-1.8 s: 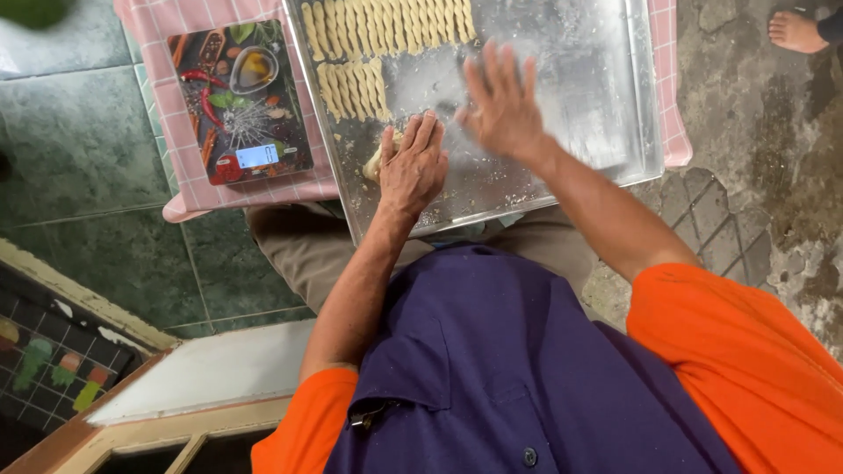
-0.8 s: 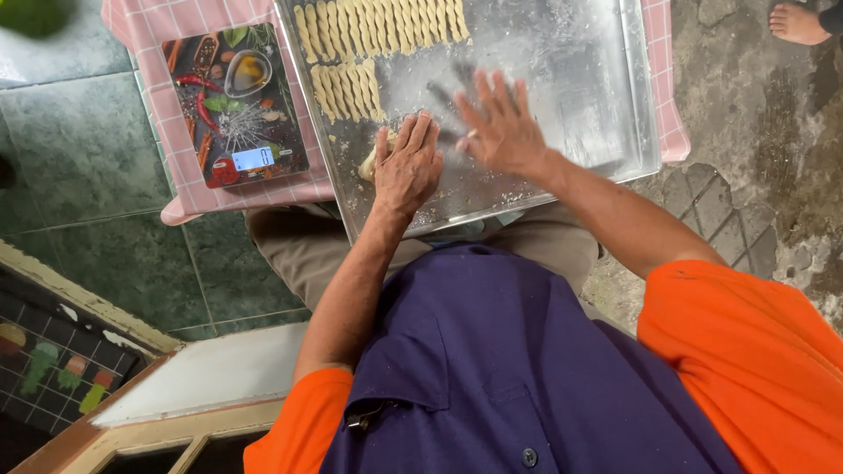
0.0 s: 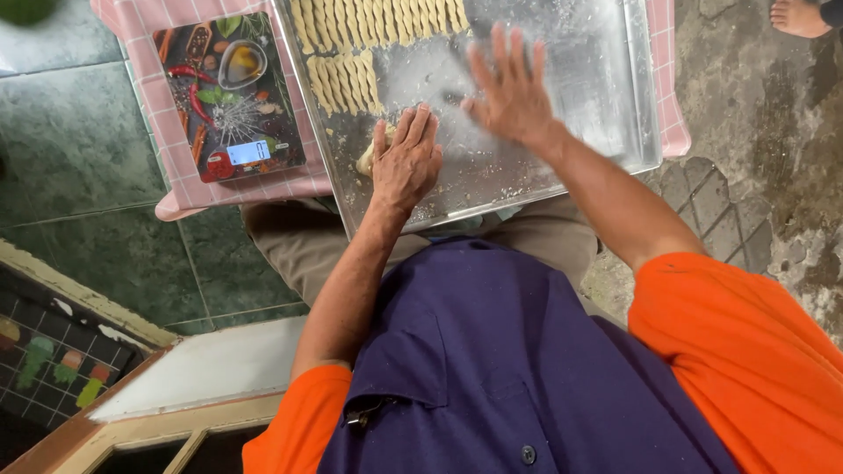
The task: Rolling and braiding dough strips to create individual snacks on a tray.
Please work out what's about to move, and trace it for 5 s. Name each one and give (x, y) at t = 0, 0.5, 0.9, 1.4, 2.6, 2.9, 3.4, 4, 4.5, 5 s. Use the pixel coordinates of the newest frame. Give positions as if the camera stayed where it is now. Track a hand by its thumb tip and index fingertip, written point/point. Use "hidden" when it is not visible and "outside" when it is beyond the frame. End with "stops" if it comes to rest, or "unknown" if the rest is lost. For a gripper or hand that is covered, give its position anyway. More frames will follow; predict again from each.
right hand: (458, 99)/(472, 42) (437, 85)/(443, 18) (436, 64)/outside (431, 143)/(425, 96) unknown

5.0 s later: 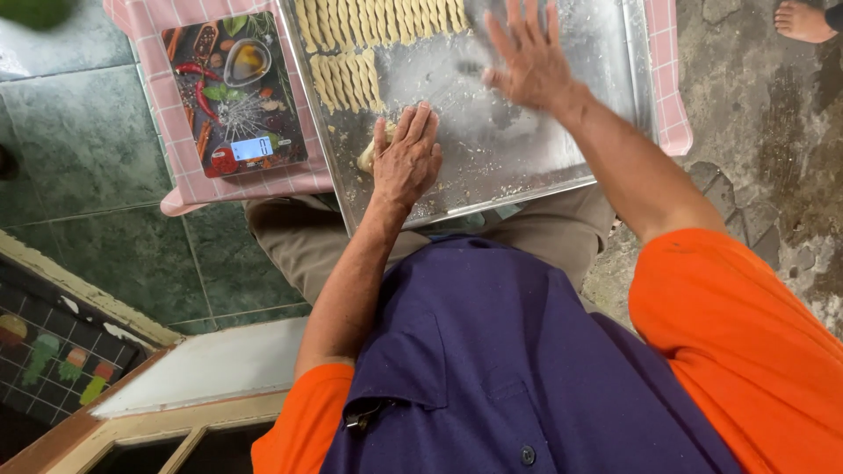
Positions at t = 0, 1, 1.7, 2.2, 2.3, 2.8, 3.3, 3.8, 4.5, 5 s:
dough strip: hidden (524, 128) (530, 119) (496, 60) (497, 62) (505, 74) (512, 86) (500, 103) (521, 116) (538, 126)
right hand: (480, 79)/(482, 17) (430, 148)/(418, 100) (447, 151)/(427, 95) (472, 43)/outside (472, 71)/(478, 10) (459, 97)/(466, 39) (460, 29)/outside (501, 107)/(509, 77) (452, 63)/(455, 5) (449, 133)/(457, 81)

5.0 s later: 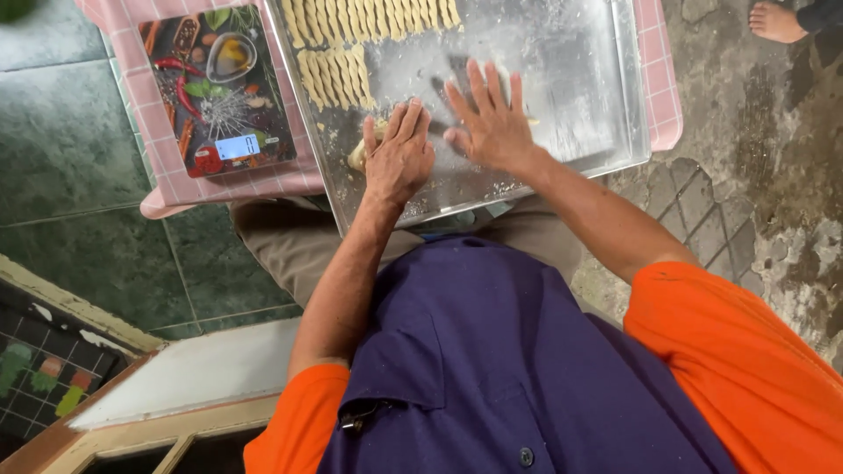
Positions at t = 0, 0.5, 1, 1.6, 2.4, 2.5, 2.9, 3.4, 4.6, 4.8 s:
dough strip: (532, 121) (534, 110) (535, 99) (506, 80) (492, 87) (490, 90) (485, 95) (477, 100) (462, 133) (457, 132)
left hand: (425, 146)/(425, 110) (427, 147)/(426, 111) (429, 145)/(426, 112) (449, 96)/(451, 80) (475, 104)/(479, 85) (475, 107)/(482, 91) (469, 110)/(477, 100) (463, 113)/(463, 100) (445, 139)/(446, 126) (442, 139)/(442, 127)
right hand: (443, 128)/(450, 75) (455, 20)/outside (442, 90)/(456, 38) (539, 89)/(543, 70) (506, 80)/(500, 76) (504, 79)/(497, 76) (497, 77)/(490, 71) (495, 105)/(484, 90) (475, 132)/(478, 125) (476, 126)/(474, 121)

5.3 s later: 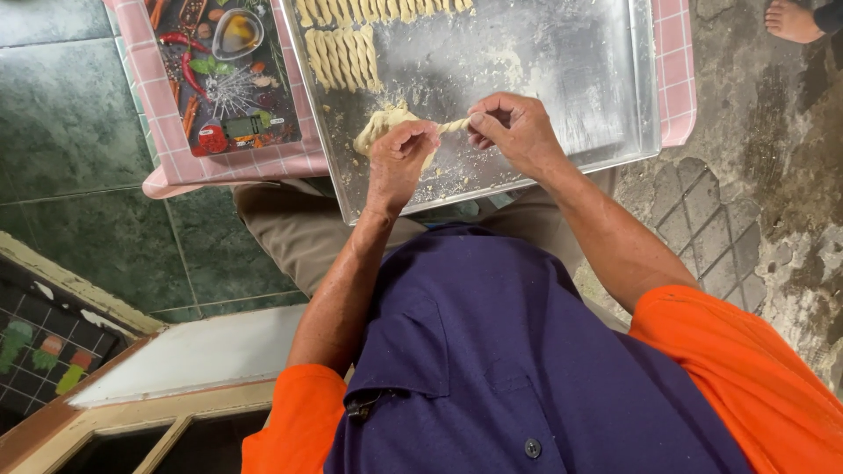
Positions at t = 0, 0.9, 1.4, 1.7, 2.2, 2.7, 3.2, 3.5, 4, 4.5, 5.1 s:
dough strip: (454, 125) (410, 80) (389, 57) (384, 58) stops
large dough lump: (382, 132) (382, 132) (382, 132) (382, 132) (382, 132) (382, 132) (382, 132) (382, 132) (382, 132) (401, 149) (404, 153)
left hand: (434, 135)/(434, 129) (398, 103)/(406, 102) (387, 91)/(392, 98) (379, 98)/(388, 98) (376, 99)/(388, 98) (376, 105)/(386, 104) (390, 104)/(384, 93) (406, 102)/(393, 100) (401, 109)/(390, 108) (403, 116)/(387, 107) (403, 120)/(387, 109)
right hand: (473, 117)/(468, 111) (415, 54)/(414, 58) (383, 28)/(383, 37) (375, 30)/(378, 35) (387, 33)/(382, 43) (390, 40)/(381, 40) (399, 72)/(389, 70) (404, 94)/(388, 84) (420, 96)/(390, 87) (408, 105)/(399, 96) (420, 113)/(409, 109)

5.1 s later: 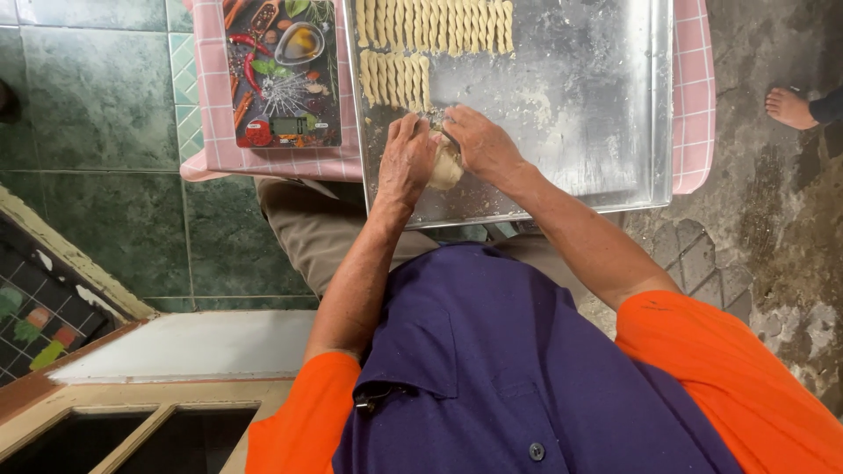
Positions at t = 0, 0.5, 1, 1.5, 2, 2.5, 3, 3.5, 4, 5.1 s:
large dough lump: (444, 163) (438, 161) (439, 149) (433, 145) (434, 147) (441, 147) (435, 142) stops
small dough piece: hidden hidden hidden hidden (458, 167) (493, 168) (474, 169) (466, 172) (369, 113) (288, 62)
left hand: (438, 138)/(425, 126) (431, 148)/(428, 127) (432, 181)/(441, 138) (438, 181)/(453, 145) (443, 176)/(452, 150) (451, 180)/(456, 146) (480, 176)/(485, 158) (472, 178)/(476, 162) (371, 118)/(377, 104) (225, 65)/(222, 46)
right hand: (455, 133)/(445, 128) (435, 169)/(430, 130) (445, 172)/(443, 140) (456, 173)/(453, 151) (468, 176)/(463, 169) (495, 169)/(497, 162) (479, 169)/(483, 163) (472, 168)/(470, 162) (474, 175)/(469, 166) (495, 149)/(489, 141)

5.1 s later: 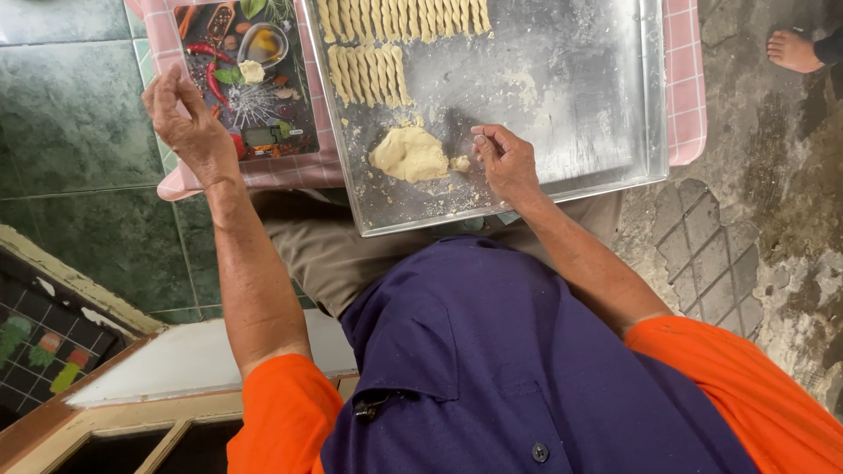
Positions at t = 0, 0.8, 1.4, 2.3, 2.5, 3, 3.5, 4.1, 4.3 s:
small dough piece: (252, 71) (252, 71) (395, 150) (299, 97) (283, 88) (247, 68) stops
tiny dough scrap: (460, 163) (460, 163) (449, 147) (461, 160) stops
left hand: (182, 84)/(176, 63) (234, 70)/(220, 56) (404, 147)/(406, 127) (302, 94)/(306, 97) (254, 68)/(249, 62) (171, 93)/(164, 64) (175, 88)/(169, 61) (227, 74)/(212, 58) (260, 86)/(238, 62)
right hand: (479, 140)/(472, 132) (478, 138)/(471, 130) (448, 146)/(445, 134) (461, 148)/(460, 146) (466, 141)/(458, 135) (472, 137)/(468, 122) (470, 140)/(466, 126) (470, 140)/(466, 127) (470, 141)/(469, 136)

